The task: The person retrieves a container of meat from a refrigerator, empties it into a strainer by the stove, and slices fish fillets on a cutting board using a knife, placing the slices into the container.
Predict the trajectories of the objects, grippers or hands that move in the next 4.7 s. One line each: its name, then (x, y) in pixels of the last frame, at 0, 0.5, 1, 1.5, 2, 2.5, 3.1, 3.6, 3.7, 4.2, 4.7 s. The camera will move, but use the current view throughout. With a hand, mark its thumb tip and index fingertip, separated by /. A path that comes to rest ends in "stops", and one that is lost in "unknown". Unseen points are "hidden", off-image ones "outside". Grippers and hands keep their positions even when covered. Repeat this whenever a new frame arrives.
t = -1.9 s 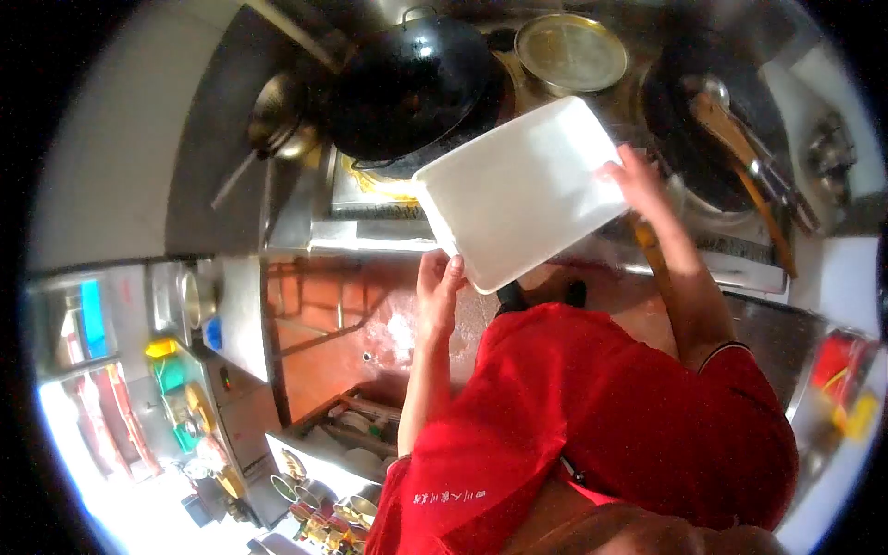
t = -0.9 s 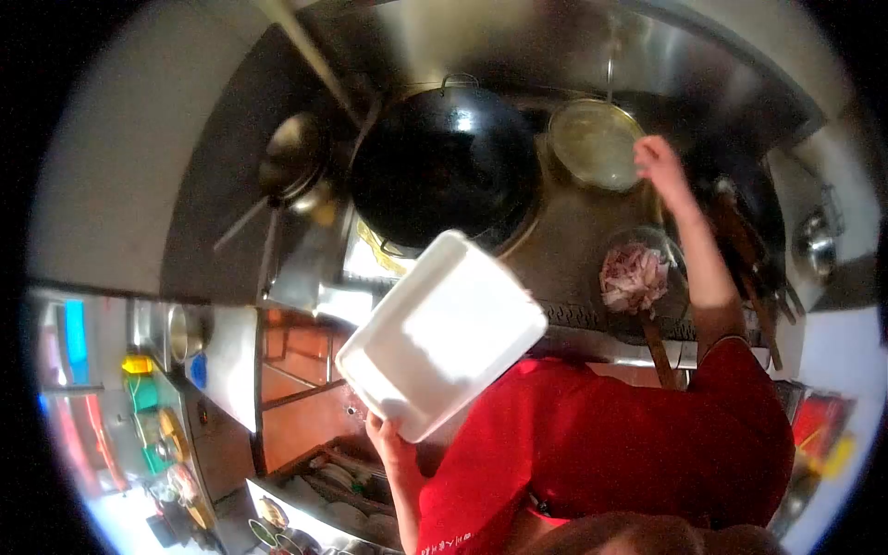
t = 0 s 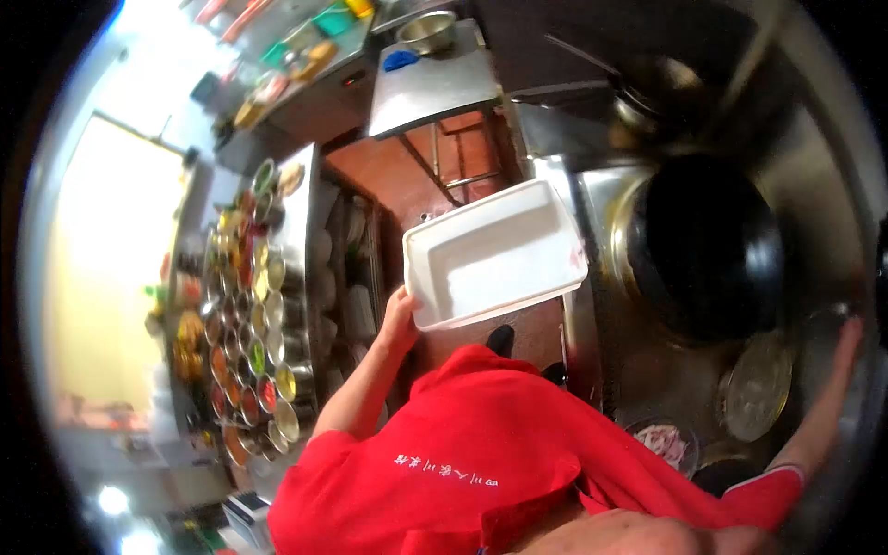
white plastic container: (494, 255) (407, 220) (321, 187) (288, 146) (292, 119) (286, 112) (259, 127) (238, 144) (230, 145) (225, 140) (231, 137)
left hand: (420, 301)/(431, 282) (358, 273)/(363, 261) (293, 235)/(293, 225) (268, 179)/(269, 175) (273, 143)/(273, 140) (277, 123)/(279, 124) (267, 126)/(269, 128) (243, 146)/(244, 147) (234, 146)/(236, 148) (225, 144)/(227, 145) (226, 144)/(229, 145)
right hand: (857, 312)/(858, 309) (803, 275)/(804, 269) (456, 172)/(458, 163) (325, 131)/(328, 131) (296, 114)/(301, 118) (293, 104)/(296, 105) (279, 93)/(282, 93) (278, 92)/(279, 92) (267, 97)/(269, 96) (248, 99)/(249, 99) (232, 106)/(232, 106)

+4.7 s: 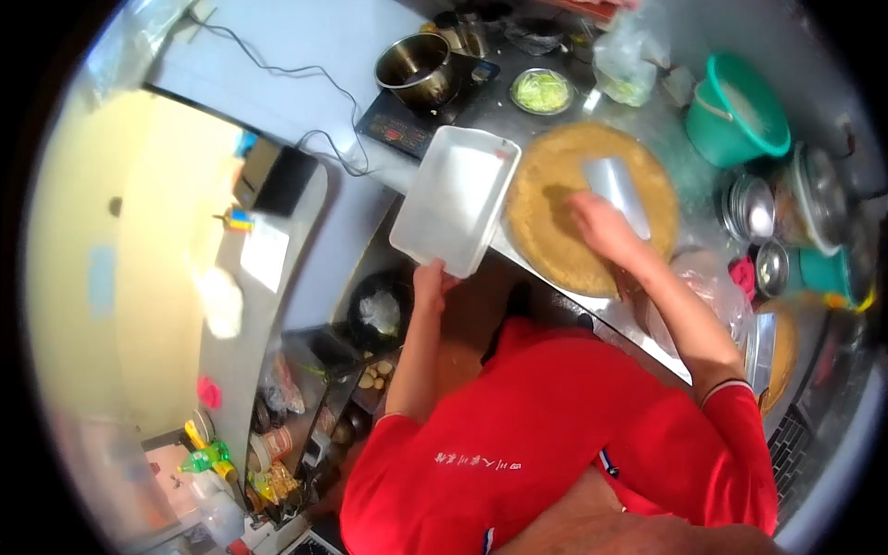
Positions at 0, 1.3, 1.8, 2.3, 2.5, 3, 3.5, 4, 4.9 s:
white plastic container: (455, 200) (501, 157) stops
cleaver with wooden handle: (617, 194) (617, 194) (617, 194) (617, 194) (617, 194) (617, 194) (632, 220) (647, 239) (635, 257)
clear plastic bag of fillets: (708, 294) (705, 312) (697, 300) (694, 317) (697, 318) stops
large pale fish fillet: hidden hidden (706, 311) (693, 342) (701, 346) (709, 202) (569, 212) (603, 226) (595, 231)
left hand: (442, 262)/(446, 257) (596, 268)/(600, 264) (693, 352)/(700, 350) (697, 336)/(702, 335) (699, 332)/(713, 334) (712, 237)/(714, 199) (556, 236)/(575, 229) (592, 248)/(611, 250) (568, 234)/(575, 234)
right hand: (575, 216)/(571, 206) (696, 340)/(698, 333) (665, 382)/(662, 382) (671, 393)/(671, 390) (674, 395)/(675, 390) (689, 371)/(694, 362) (624, 293)/(635, 272) (645, 312)/(660, 285) (639, 345)/(648, 314)

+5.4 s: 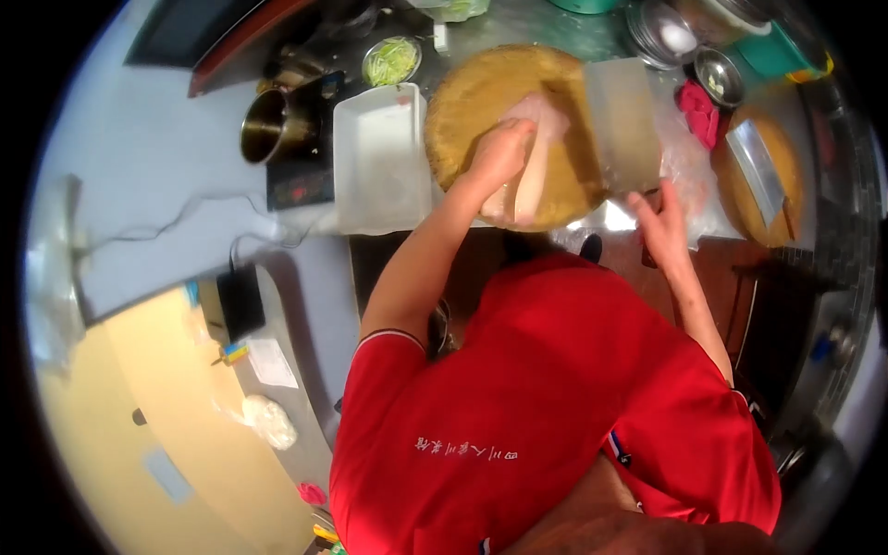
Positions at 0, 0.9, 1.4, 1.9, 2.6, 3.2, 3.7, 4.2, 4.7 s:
cleaver with wooden handle: (623, 129) (627, 163) (625, 160) (615, 166) (601, 189) (589, 191) (631, 167) (622, 172) (587, 178)
large pale fish fillet: (527, 160) (544, 166) (538, 163) (533, 168) (528, 169) (483, 114) (475, 133) stops
small pink fish slices: hidden hidden hidden hidden hidden (564, 140) (578, 153) stops
left hand: (517, 143)/(534, 130) (572, 191)/(567, 159) (553, 178)/(563, 154) (552, 180)/(563, 156) (549, 175)/(557, 153) (500, 115)/(487, 97) (576, 163)/(579, 146) (576, 168)/(571, 146) (575, 183)/(582, 152)
right hand: (633, 194)/(638, 183) (634, 210)/(633, 206) (635, 203)/(634, 200) (630, 210)/(630, 210) (618, 232)/(622, 232) (614, 240)/(620, 236) (638, 232)/(650, 216) (645, 237)/(651, 219) (637, 240)/(633, 221)

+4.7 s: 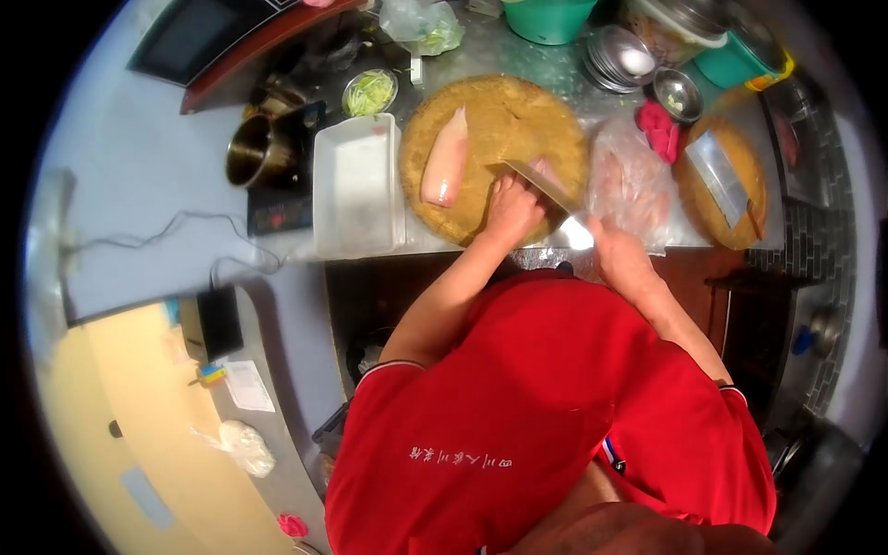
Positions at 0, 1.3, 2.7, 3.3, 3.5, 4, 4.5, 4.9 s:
cleaver with wooden handle: (549, 193) (539, 196) (591, 174) (596, 181) (594, 178) (541, 192) (535, 191) (534, 197)
left hand: (540, 201)/(545, 172) (534, 211)/(538, 187) (534, 177)/(522, 159) (544, 150)/(543, 148) (522, 173)/(526, 176) (530, 209)/(533, 198) (530, 210)/(538, 191) (526, 212)/(537, 192)
right hand: (601, 248)/(595, 231) (591, 237)/(587, 228) (596, 232)/(610, 227) (599, 240)/(612, 241) (601, 239)/(614, 238) (589, 240)/(590, 229) (587, 239)/(583, 229) (587, 244)/(582, 232)

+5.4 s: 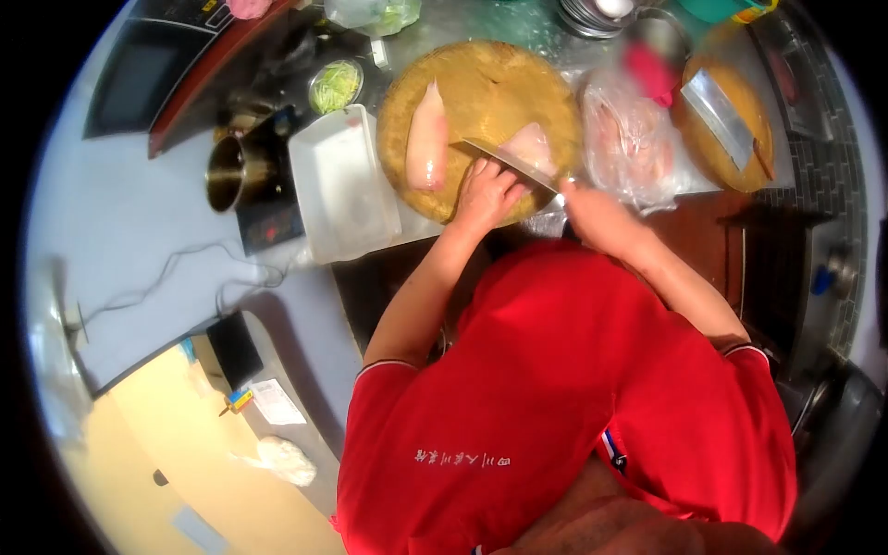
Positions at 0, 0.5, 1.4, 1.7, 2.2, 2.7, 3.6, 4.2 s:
cleaver with wooden handle: (515, 165) (513, 173) (531, 158) (556, 178) (571, 186) (569, 183) (579, 158) (579, 160)
large pale fish fillet: (427, 139) (427, 139) (427, 139) (427, 139) (427, 139) (427, 139) (427, 139) (454, 127)
small pink fish slices: (529, 151) (531, 157) (528, 161) (531, 159) (529, 152) (499, 193) (350, 163) (325, 186)
left hand: (522, 186)/(523, 171) (516, 190)/(513, 181) (504, 162)/(492, 152) (514, 167)/(506, 151) (517, 151)/(509, 150) (488, 176)/(488, 170) (342, 168)/(335, 173) (463, 156)/(441, 139)
right hand: (578, 208)/(573, 197) (571, 216)/(572, 202) (570, 211)/(580, 198) (596, 235)/(608, 222) (612, 239)/(624, 225) (612, 235)/(623, 224) (617, 217)/(628, 208) (612, 218)/(623, 206)

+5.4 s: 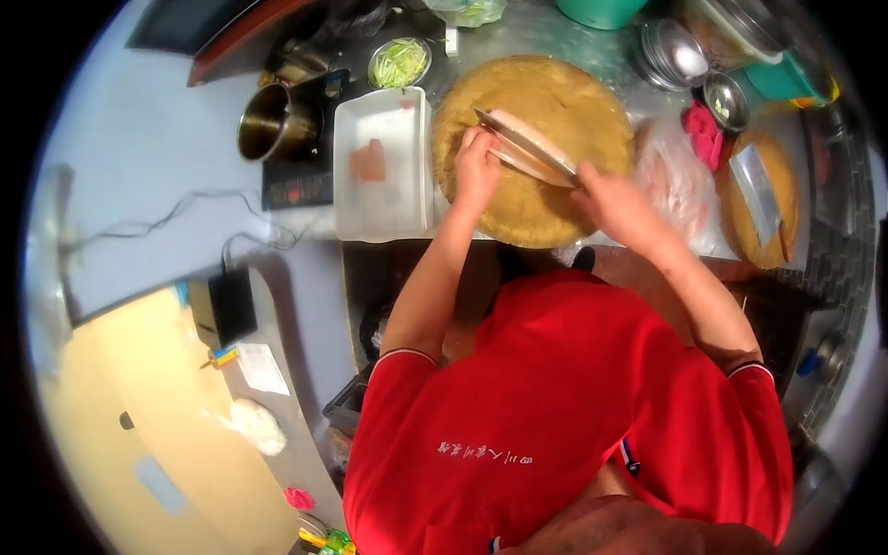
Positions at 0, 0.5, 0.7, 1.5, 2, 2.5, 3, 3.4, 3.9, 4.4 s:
cleaver with wooden handle: (529, 146) (540, 135) (550, 126) (514, 119) (550, 151) (610, 215) (616, 216) (617, 218) (617, 220) (617, 229)
large pale fish fillet: (529, 150) (532, 151) (536, 145) (539, 160) (546, 165) (535, 162) (521, 196) (515, 216) (502, 194) (487, 186)
left hand: (490, 147)/(493, 147) (489, 140)/(489, 138) (502, 134)/(492, 132) (504, 127)/(491, 117) (499, 127)/(495, 118) (497, 133)/(493, 119) (502, 160)/(505, 146) (517, 163)/(522, 156) (533, 222)/(523, 197) (511, 197)/(526, 184)
right hand: (580, 197)/(588, 182) (584, 179)/(594, 166) (589, 172)/(599, 161) (555, 153)/(562, 149) (596, 199)/(606, 189) (645, 273)/(655, 259) (646, 273)/(656, 257) (643, 274)/(654, 261) (641, 279)/(651, 266) (639, 299)/(635, 269)

